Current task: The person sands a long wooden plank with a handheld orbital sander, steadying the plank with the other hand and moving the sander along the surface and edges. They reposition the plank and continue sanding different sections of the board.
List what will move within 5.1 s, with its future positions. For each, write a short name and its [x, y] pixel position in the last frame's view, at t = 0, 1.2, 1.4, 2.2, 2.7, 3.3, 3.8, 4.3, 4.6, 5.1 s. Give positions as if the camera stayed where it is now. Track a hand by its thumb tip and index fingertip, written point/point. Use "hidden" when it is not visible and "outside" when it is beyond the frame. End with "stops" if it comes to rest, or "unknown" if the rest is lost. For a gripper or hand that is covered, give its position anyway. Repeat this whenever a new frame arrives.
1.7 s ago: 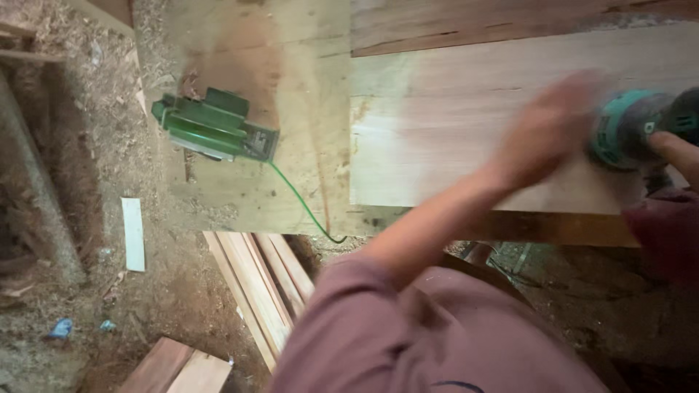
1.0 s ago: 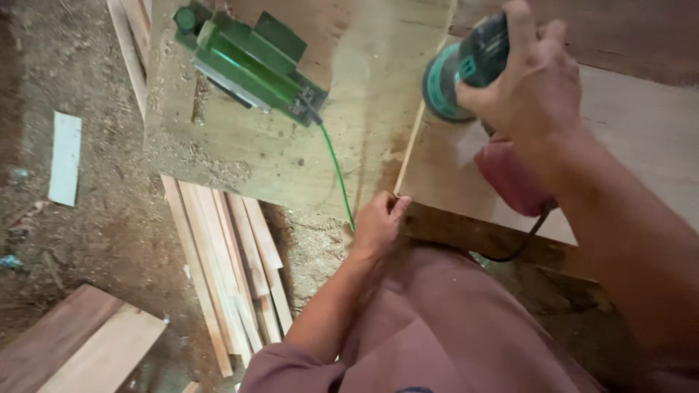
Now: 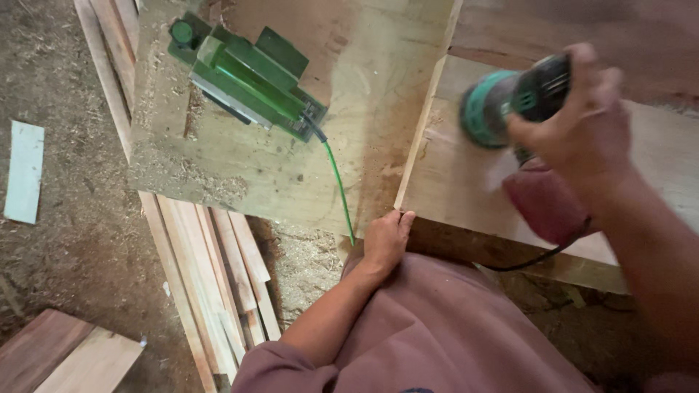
teal and black orbital sander with red dust bag: [516, 111] [490, 97] [480, 127] [485, 102] [461, 100] [456, 170] [527, 64] [431, 178] [453, 218] [627, 198]
left hand: [412, 212]/[402, 222] [414, 213]/[406, 223] [416, 214]/[407, 222] [418, 215]/[409, 224] [419, 212]/[410, 224] [391, 226]/[389, 203] [405, 225]/[396, 196] [329, 186]/[332, 167] [343, 175]/[346, 153] [444, 154]/[440, 110]
right hand: [513, 121]/[571, 52] [485, 103]/[535, 21] [479, 152]/[513, 85] [482, 112]/[523, 34] [458, 102]/[495, 35] [451, 195]/[485, 134] [521, 57]/[560, 22] [417, 209]/[439, 142] [440, 255]/[467, 191] [628, 199]/[664, 188]

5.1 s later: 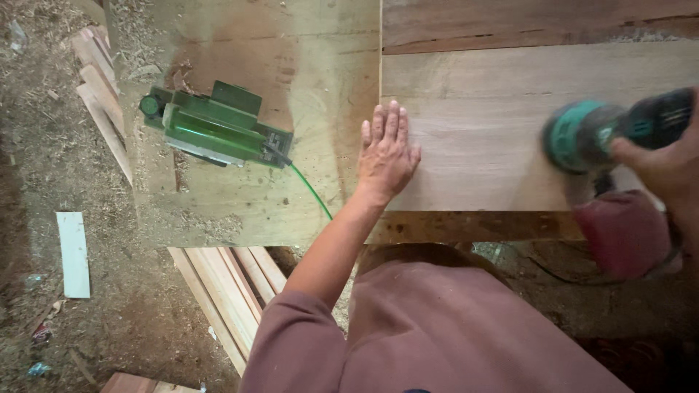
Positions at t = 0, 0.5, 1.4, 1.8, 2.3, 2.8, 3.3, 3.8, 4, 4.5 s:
teal and black orbital sander with red dust bag: [614, 142] [515, 87] [452, 53] [436, 65] [419, 82] [420, 102] [431, 106] [408, 111] [461, 101] [546, 88]
left hand: [417, 147]/[401, 109] [407, 180]/[383, 146] [405, 171]/[379, 146] [392, 172]/[366, 151] [390, 170]/[365, 148] [391, 173]/[363, 148] [388, 177]/[360, 148] [336, 182]/[315, 150] [315, 209]/[297, 177] [363, 209]/[349, 177]
right hand: [614, 143]/[647, 122] [516, 90]/[572, 8] [447, 58]/outside [428, 73]/outside [416, 93]/[445, 8] [415, 124]/[444, 39] [427, 128]/[451, 49] [403, 133]/[426, 53] [461, 123]/[495, 46] [550, 86]/[613, 19]

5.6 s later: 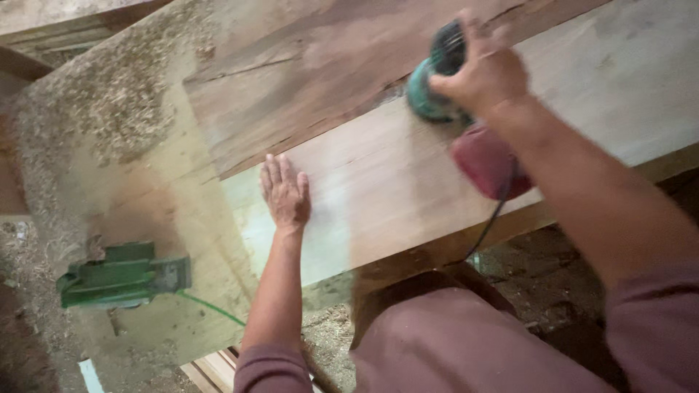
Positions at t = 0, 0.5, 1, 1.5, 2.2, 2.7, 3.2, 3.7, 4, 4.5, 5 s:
teal and black orbital sander with red dust bag: [442, 85] [505, 78] [562, 71] [424, 145] [476, 146] [563, 107] [554, 104] [543, 160] [518, 162] [533, 136] [473, 145]
left hand: [302, 175]/[279, 155] [297, 179]/[271, 156] [299, 175]/[277, 151] [302, 168]/[281, 145] [306, 166]/[281, 144] [419, 177]/[417, 141] [423, 177]/[433, 153] [401, 163]/[404, 138] [359, 145]/[349, 116] [367, 147]/[354, 118] [369, 136]/[356, 107]

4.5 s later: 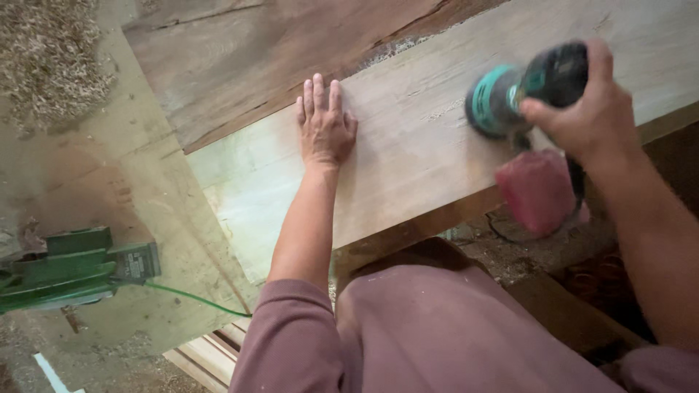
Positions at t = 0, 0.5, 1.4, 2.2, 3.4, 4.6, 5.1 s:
teal and black orbital sander with red dust bag: [524, 103] [466, 112] [508, 98] [513, 111] [288, 122] outside [431, 53]
left hand: [347, 115]/[333, 81] [353, 102]/[338, 68] [527, 99]/[545, 41] [522, 113]/[545, 57] [292, 105]/[252, 53] outside [436, 27]/outside
right hand: [529, 111]/[583, 51] [456, 121]/[512, 56] [524, 257]/[536, 236] [536, 263]/[552, 245] [537, 266]/[559, 259] [607, 254]/[620, 256] [599, 240]/[618, 237]

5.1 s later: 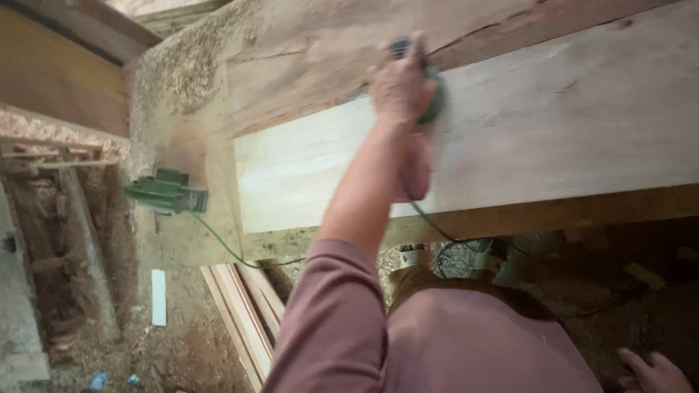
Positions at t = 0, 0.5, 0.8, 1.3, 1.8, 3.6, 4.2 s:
teal and black orbital sander with red dust bag: [417, 96] [287, 142] [328, 128] [525, 72] [653, 48] hidden [633, 63]
left hand: [423, 77]/[419, 29] [288, 130]/[258, 97] [331, 119]/[307, 79] [540, 80]/[558, 9] [663, 80]/outside [327, 299]/[321, 299] [304, 195]/[288, 188]
right hand: [618, 337]/[656, 347] [591, 328]/[622, 339] [586, 324]/[620, 330] [606, 352]/[640, 368] [627, 370]/[662, 386] unknown

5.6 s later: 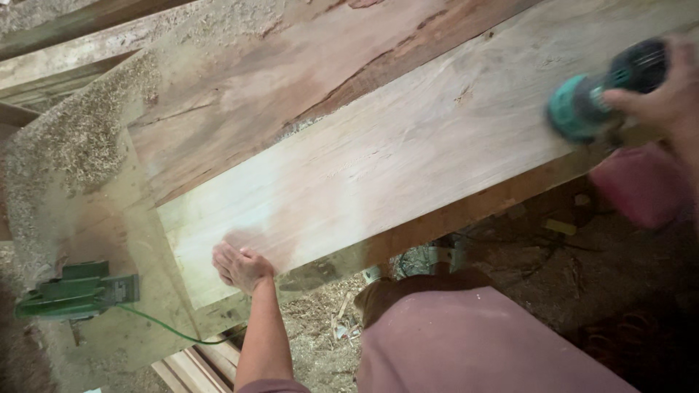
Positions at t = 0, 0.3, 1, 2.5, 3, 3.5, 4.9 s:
teal and black orbital sander with red dust bag: [606, 105] [617, 99] [438, 122] [478, 125] [349, 204] [568, 131] [587, 135]
left hand: [243, 248]/[220, 240] [245, 249]/[221, 242] [256, 248]/[232, 242] [257, 246]/[232, 241] [251, 246]/[226, 239] [250, 248]/[225, 241] [244, 239]/[216, 233]
right hand: [583, 106]/[639, 46] [589, 97]/[657, 37] [435, 129]/[466, 66] [474, 139]/[512, 71] [342, 232]/[351, 168] [571, 140]/[622, 85] [583, 150]/[642, 87]

